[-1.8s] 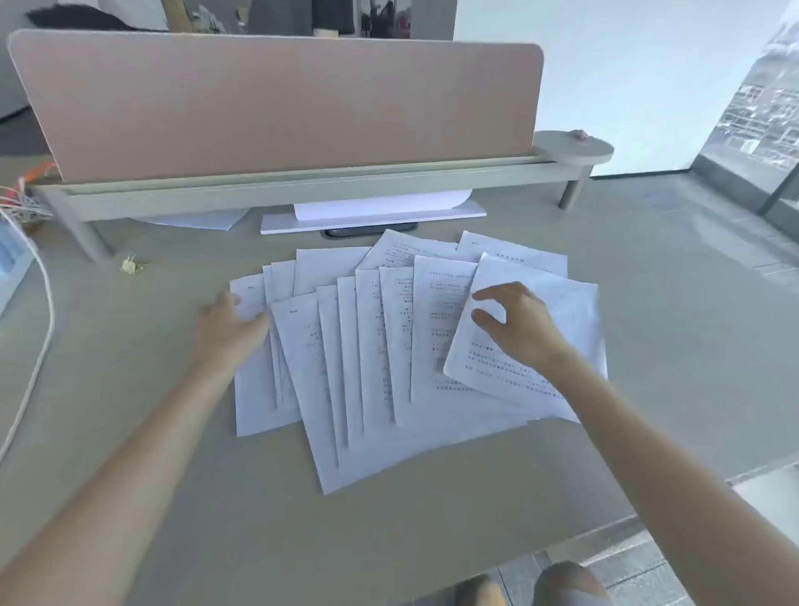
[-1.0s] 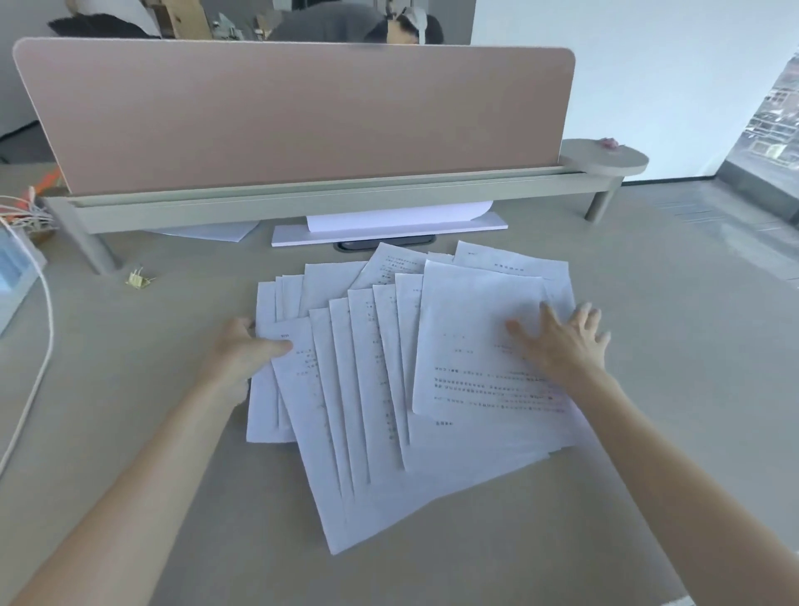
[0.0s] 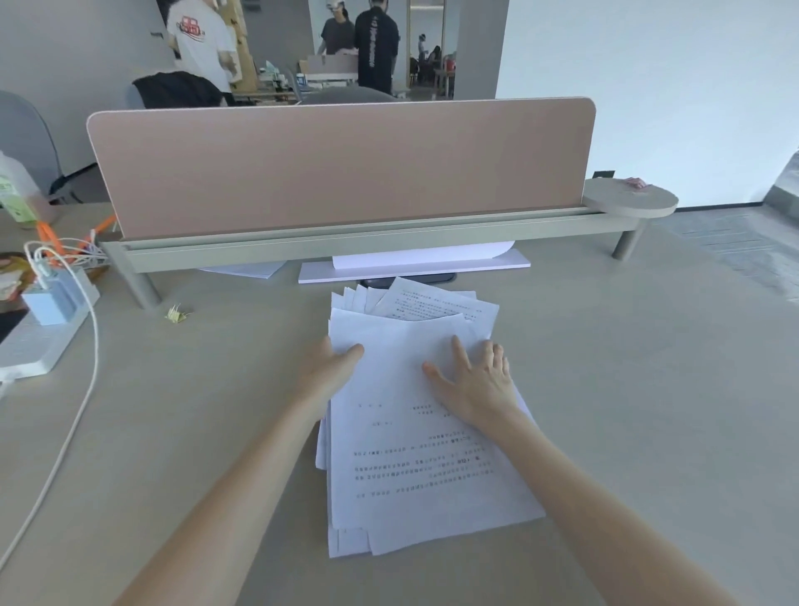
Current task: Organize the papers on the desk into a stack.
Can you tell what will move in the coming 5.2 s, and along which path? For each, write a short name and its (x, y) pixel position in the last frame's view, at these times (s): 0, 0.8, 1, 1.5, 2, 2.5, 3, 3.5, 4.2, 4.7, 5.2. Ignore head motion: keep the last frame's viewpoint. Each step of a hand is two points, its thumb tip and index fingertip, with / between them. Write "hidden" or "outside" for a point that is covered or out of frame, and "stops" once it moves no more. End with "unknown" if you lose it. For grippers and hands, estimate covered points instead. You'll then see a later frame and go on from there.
stack of printed white papers: (418, 419) (430, 426) (425, 424) (403, 375) (389, 258) (385, 237) (393, 272) (389, 284) (387, 260) (383, 281) (383, 285)
left hand: (360, 343)/(343, 340) (373, 358)/(353, 355) (365, 359)/(364, 351) (364, 306)/(373, 275) (312, 242)/(317, 215) (295, 231)/(304, 211) (319, 244)/(319, 225) (330, 251)/(328, 233) (346, 262)/(342, 257) (339, 295)/(342, 286) (340, 297)/(349, 287)
right hand: (428, 364)/(457, 337) (485, 372)/(491, 357) (480, 372)/(474, 376) (451, 333)/(434, 344) (455, 282)/(454, 262) (459, 267)/(463, 247) (458, 238)/(485, 193) (442, 169)/(493, 110) (421, 270)/(446, 245) (443, 248)/(462, 222) (440, 195)/(436, 122)

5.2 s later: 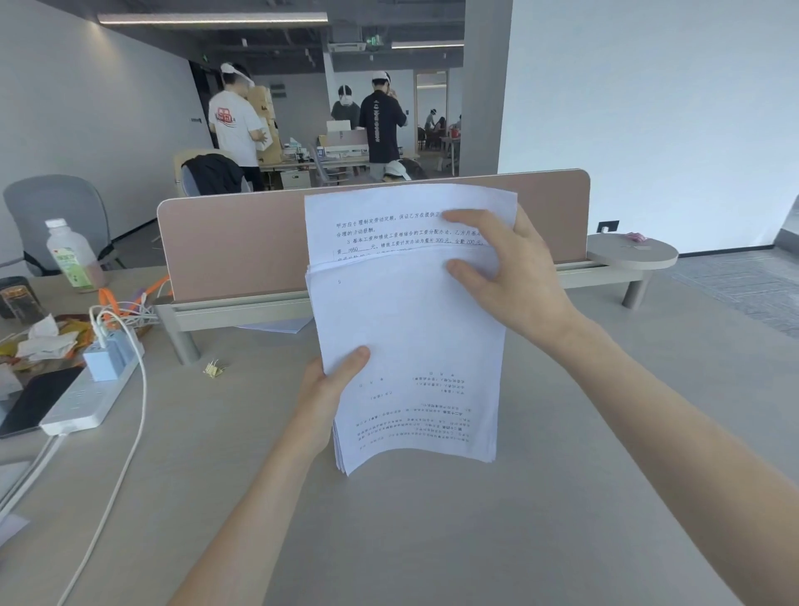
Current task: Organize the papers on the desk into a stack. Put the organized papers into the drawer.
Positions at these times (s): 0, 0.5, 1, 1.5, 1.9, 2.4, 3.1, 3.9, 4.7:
stack of printed white papers: (409, 340) (409, 355) (411, 354) (417, 346) (415, 337) (435, 350) outside hidden hidden
left hand: (371, 351)/(379, 342) (368, 353)/(376, 341) (376, 360)/(375, 355) (376, 345)/(381, 344) (387, 359)/(384, 356) (403, 360)/(407, 363) (767, 408)/(735, 410) outside outside
right hand: (457, 262)/(451, 205) (452, 275)/(443, 231) (461, 311)/(480, 279) (470, 311)/(484, 305) (478, 332)/(472, 326) (495, 365)/(497, 377) outside outside outside

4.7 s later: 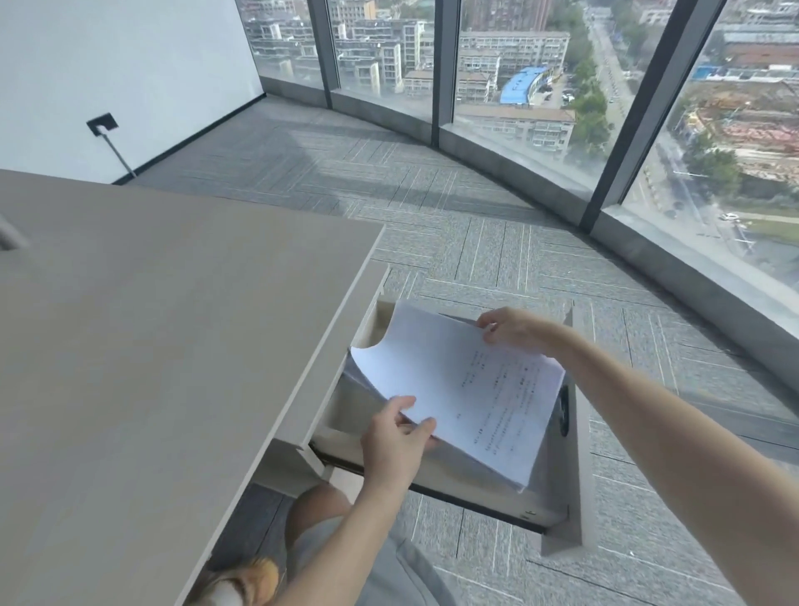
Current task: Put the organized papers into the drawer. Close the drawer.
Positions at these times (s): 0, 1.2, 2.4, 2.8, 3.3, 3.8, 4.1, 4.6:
stack of printed white papers: (462, 390) (440, 390) (511, 510) stops
light grey desk drawer: (456, 444) (456, 444) (460, 417) (441, 416) (424, 409) (404, 402) (396, 394) (382, 389)
left hand: (430, 420)/(414, 391) (440, 439)/(423, 448) (344, 327)/(333, 266) (341, 323)/(333, 264) stops
right hand: (491, 335)/(474, 330) (480, 352)/(482, 359) (554, 396)/(577, 387) (533, 378)/(551, 383) (528, 381)/(508, 363) (479, 388)/(484, 353) (453, 383)/(460, 348) (417, 379)/(429, 343)

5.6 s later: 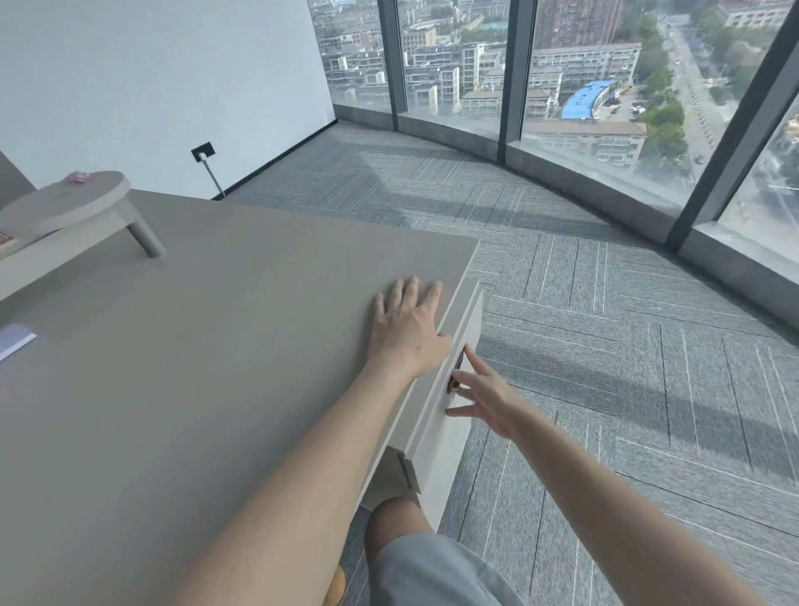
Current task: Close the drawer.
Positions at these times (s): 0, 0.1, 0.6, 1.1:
right hand: (451, 376)/(465, 349) (448, 375)/(463, 347) (446, 378)/(452, 344) (459, 353)/(451, 345)

